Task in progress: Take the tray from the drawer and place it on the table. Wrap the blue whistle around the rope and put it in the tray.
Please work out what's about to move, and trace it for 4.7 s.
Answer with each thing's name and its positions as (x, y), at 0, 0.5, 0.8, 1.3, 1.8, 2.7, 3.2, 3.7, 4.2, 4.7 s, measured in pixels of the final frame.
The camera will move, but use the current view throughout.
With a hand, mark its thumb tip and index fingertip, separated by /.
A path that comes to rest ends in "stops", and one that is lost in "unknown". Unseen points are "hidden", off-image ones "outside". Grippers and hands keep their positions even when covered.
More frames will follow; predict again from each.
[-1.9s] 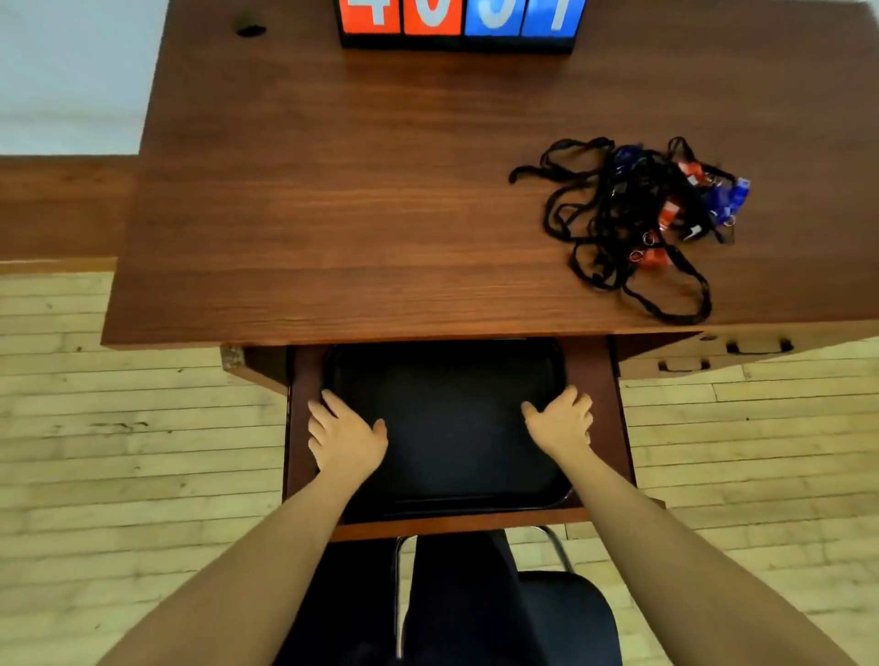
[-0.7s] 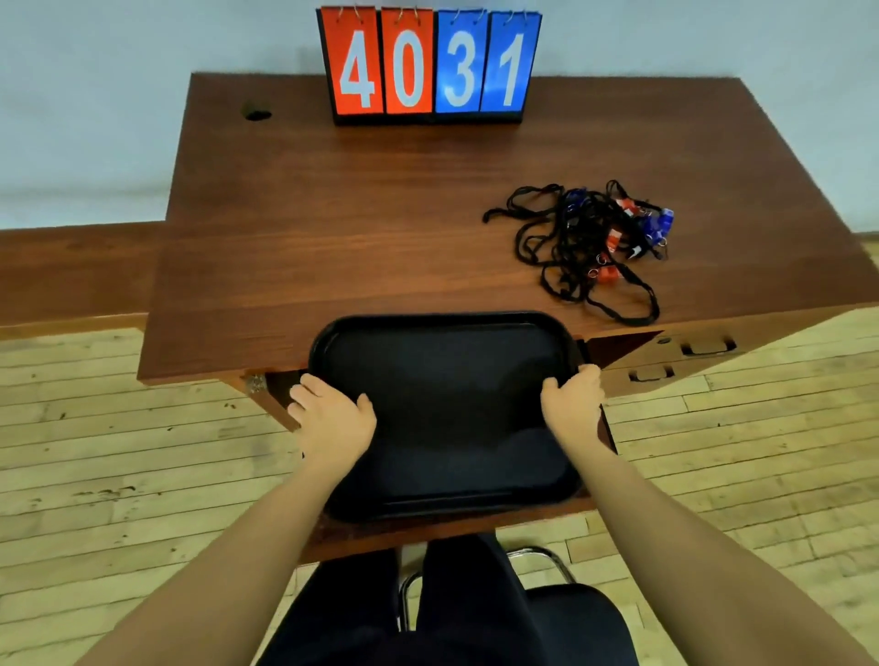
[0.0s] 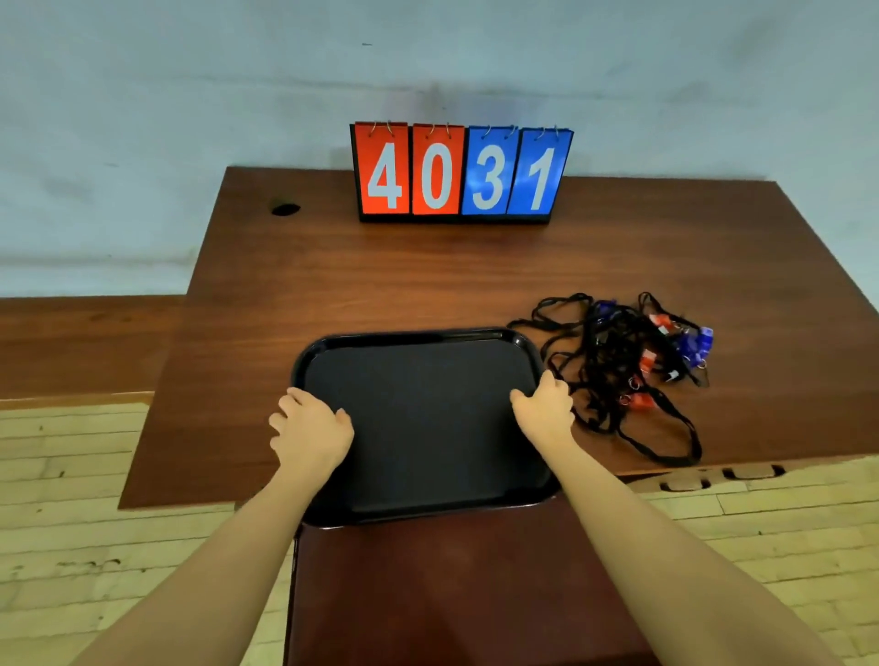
black plastic tray: (426, 423) (446, 374) stops
blue whistle with black cord: (604, 312) (604, 312) (604, 312) (604, 312) hidden hidden hidden (564, 341) (533, 323) (488, 304)
left hand: (340, 409)/(284, 388) (370, 364)/(323, 342) (382, 369)/(345, 334) (551, 349)/(540, 335) (570, 291)/(565, 273) (534, 247)/(535, 241) (549, 244)/(549, 243) (543, 265)/(535, 223) (530, 325)/(528, 302) (500, 309)/(492, 282)
right hand: (514, 389)/(547, 373) (527, 353)/(560, 334) (533, 356)/(557, 336) (603, 347)/(596, 341) (596, 288)/(605, 289) (569, 279)/(565, 279) (543, 288)/(548, 281) (564, 288)/(558, 292) (546, 263)/(538, 262) (534, 269)/(535, 278)

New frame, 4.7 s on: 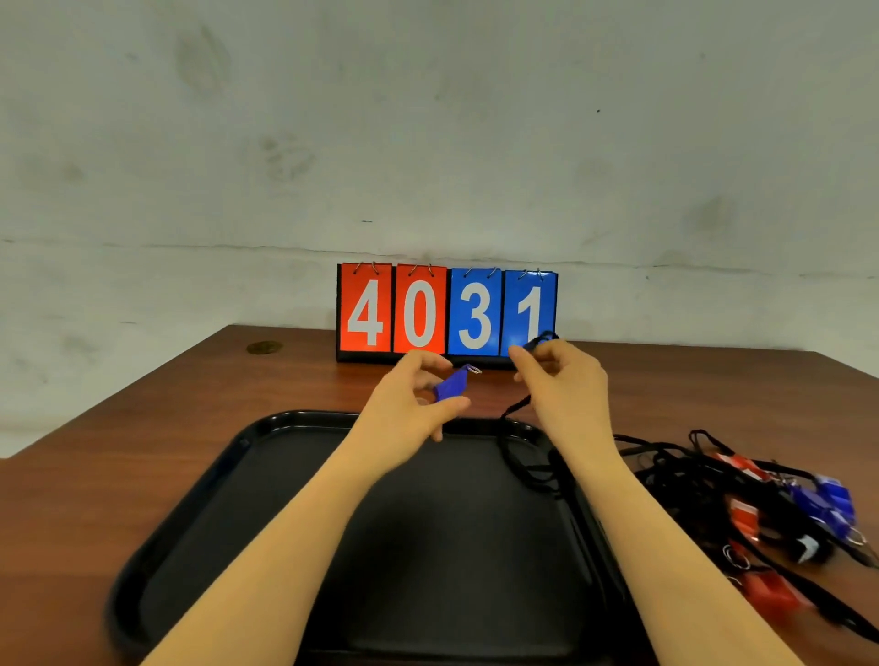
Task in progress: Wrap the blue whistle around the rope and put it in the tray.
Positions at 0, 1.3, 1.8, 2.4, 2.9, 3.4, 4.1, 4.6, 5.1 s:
blue whistle with black cord: (452, 386) (445, 382) (462, 363) (448, 392) (478, 423) (496, 423) (453, 363) (459, 385) (503, 421)
left hand: (471, 395)/(459, 363) (426, 387)/(431, 369) (440, 389)/(439, 366) (436, 393)/(438, 379) (459, 418)/(466, 398) (460, 416)/(472, 395) (424, 375)/(422, 358) (443, 383)/(448, 370) (472, 414)/(481, 398)
right hand: (515, 344)/(519, 360) (548, 348)/(515, 333) (504, 365)/(503, 365) (439, 416)/(422, 394) (471, 386)/(459, 377) (487, 375)/(488, 369) (446, 396)/(439, 403) (476, 389)/(473, 376) (494, 365)/(490, 360)

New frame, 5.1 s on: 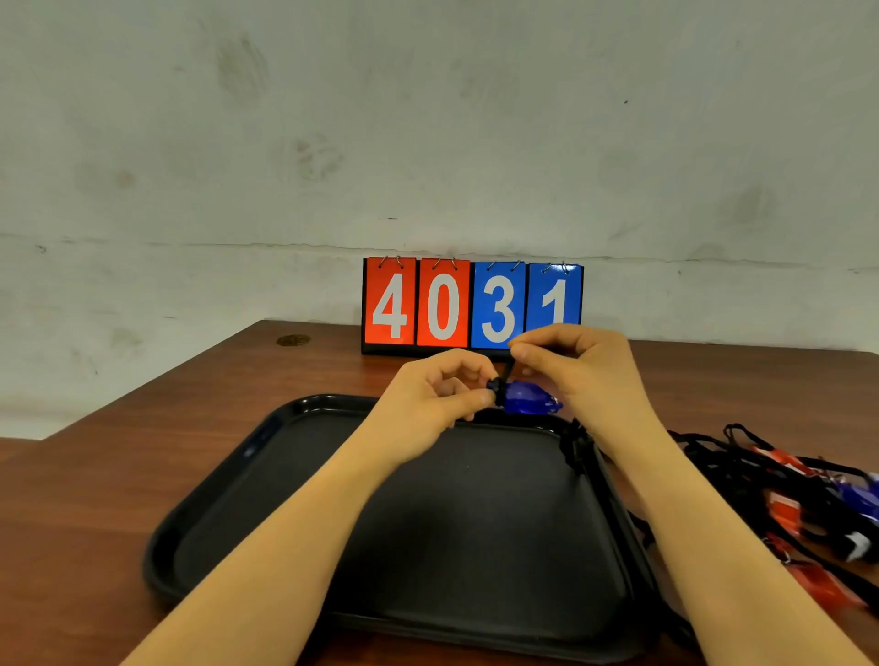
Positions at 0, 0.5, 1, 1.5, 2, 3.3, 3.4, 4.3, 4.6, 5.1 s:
blue whistle with black cord: (522, 398) (478, 335) (464, 349) (476, 366) (501, 378) (456, 351) (460, 352) (490, 373) (502, 385) (502, 349)
left hand: (491, 393)/(500, 376) (446, 351)/(450, 332) (433, 355)/(438, 341) (453, 364)/(458, 351) (471, 372)/(481, 359) (438, 346)/(440, 337) (444, 347)/(447, 338) (473, 375)/(475, 374) (478, 382)/(482, 379) (474, 364)/(474, 360)
right hand: (513, 344)/(510, 338) (477, 376)/(473, 380) (465, 372)/(451, 387) (489, 371)/(484, 353) (507, 343)/(501, 338) (481, 359)/(475, 352) (485, 356)/(477, 348) (498, 346)/(493, 341) (505, 360)/(503, 352) (505, 362)/(496, 355)

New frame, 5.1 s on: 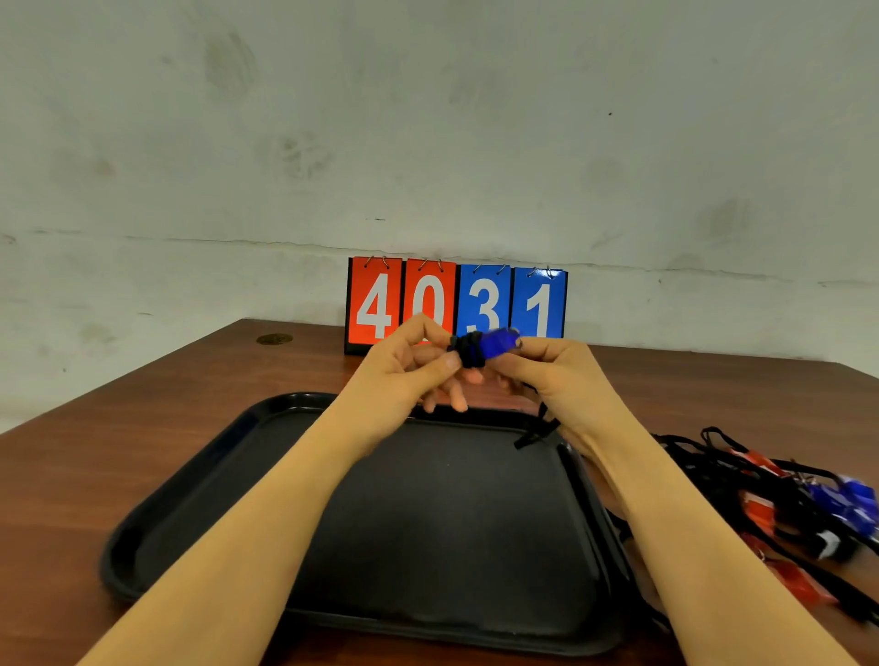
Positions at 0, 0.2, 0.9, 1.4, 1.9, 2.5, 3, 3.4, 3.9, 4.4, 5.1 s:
blue whistle with black cord: (486, 345) (456, 323) (458, 354) (480, 367) (468, 339) (450, 354) (457, 356) (458, 350) (450, 358) (447, 365) (445, 369)
left hand: (457, 359)/(458, 355) (430, 336)/(430, 333) (439, 352)/(444, 344) (454, 364)/(462, 357) (441, 340)/(447, 334) (427, 350)/(428, 342) (439, 362)/(440, 352) (450, 347)/(441, 323) (463, 371)/(451, 343) (463, 373)/(457, 325) (460, 379)/(463, 352)
right hand: (489, 358)/(480, 351) (472, 364)/(464, 357) (481, 344)/(473, 340) (500, 338)/(493, 327) (477, 359)/(465, 354) (463, 375)/(461, 365) (476, 363)/(475, 356) (474, 354)/(474, 347) (473, 354)/(474, 354) (466, 357)/(469, 344) (475, 362)/(465, 349)

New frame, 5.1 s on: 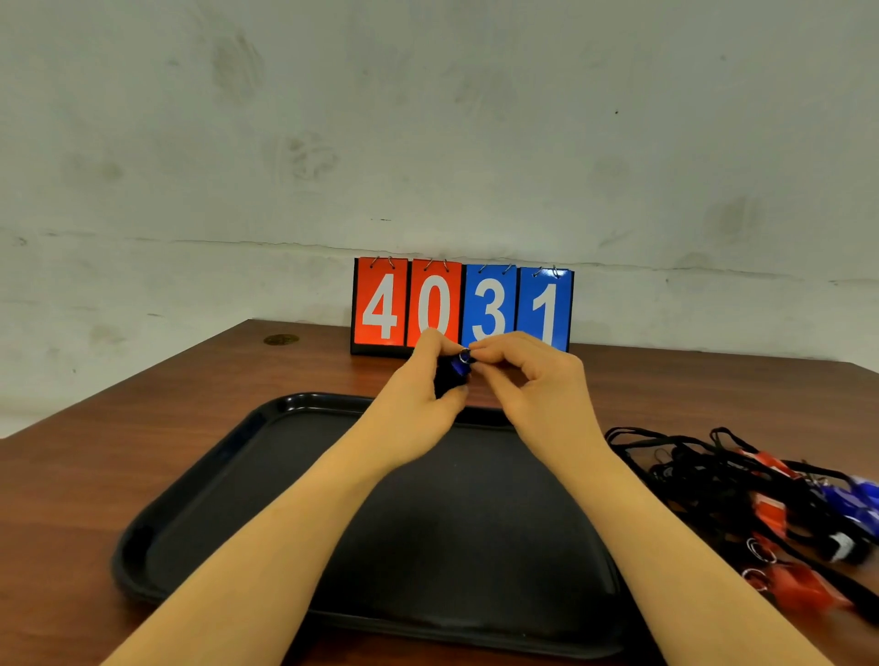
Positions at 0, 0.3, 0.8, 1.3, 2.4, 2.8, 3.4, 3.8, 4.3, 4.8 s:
blue whistle with black cord: (452, 369) (447, 364) (439, 364) (453, 368) (452, 364) (448, 367) (417, 348) (331, 378) (317, 407) (323, 407)
left hand: (467, 379)/(470, 353) (457, 355)/(462, 350) (451, 351)/(452, 356) (461, 353)/(467, 363) (460, 374)/(455, 347) (450, 377)/(450, 348) (424, 356)/(427, 327) (333, 381)/(357, 348) (310, 411)/(322, 385) (313, 399)/(322, 369)
right hand: (482, 362)/(472, 349) (470, 358)/(467, 352) (469, 367)/(457, 348) (469, 371)/(473, 365) (475, 361)/(473, 349) (471, 366)/(471, 356) (438, 340)/(439, 342) (353, 374)/(353, 370) (343, 412)/(333, 413) (349, 405)/(348, 404)

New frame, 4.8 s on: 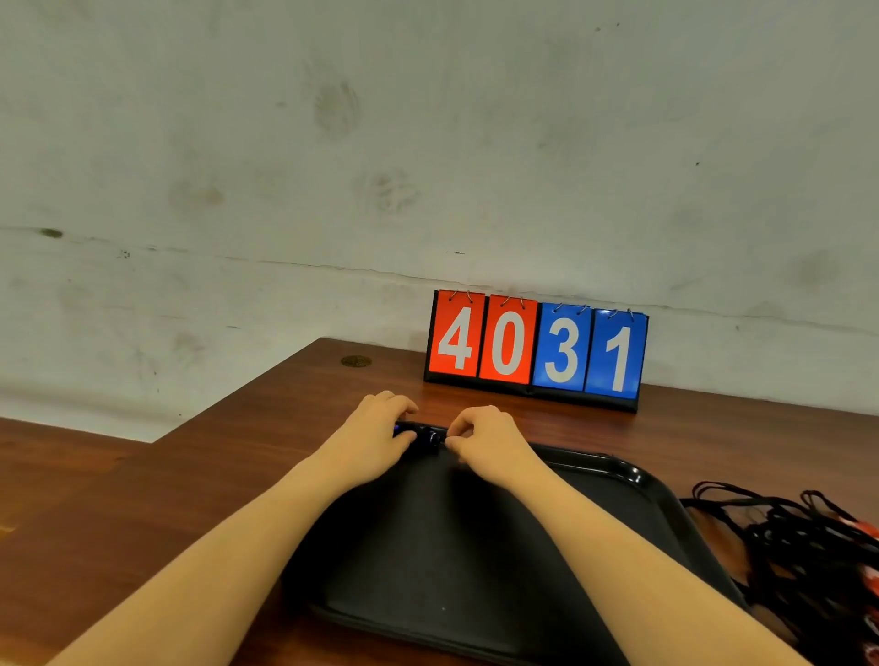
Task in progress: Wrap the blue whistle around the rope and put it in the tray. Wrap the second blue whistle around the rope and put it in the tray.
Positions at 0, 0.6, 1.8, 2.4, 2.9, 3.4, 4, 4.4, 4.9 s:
blue whistle with black cord: outside outside outside outside (859, 581) (744, 550) (543, 479) (574, 460) hidden
left hand: (416, 430)/(421, 402) (582, 470)/(585, 466) (713, 449)/(717, 448) (610, 368)/(615, 356) (631, 453)/(626, 426) (690, 461)/(688, 452) (624, 385)/(627, 380) (584, 382)/(586, 374) (546, 459)/(577, 408)
right hand: (447, 438)/(445, 437) (625, 479)/(617, 489) (742, 469)/(732, 465) (716, 452)/(722, 473) (683, 371)/(665, 377) (735, 379)/(705, 378) (623, 472)/(611, 452) (594, 427)/(588, 432) (641, 386)/(632, 378)

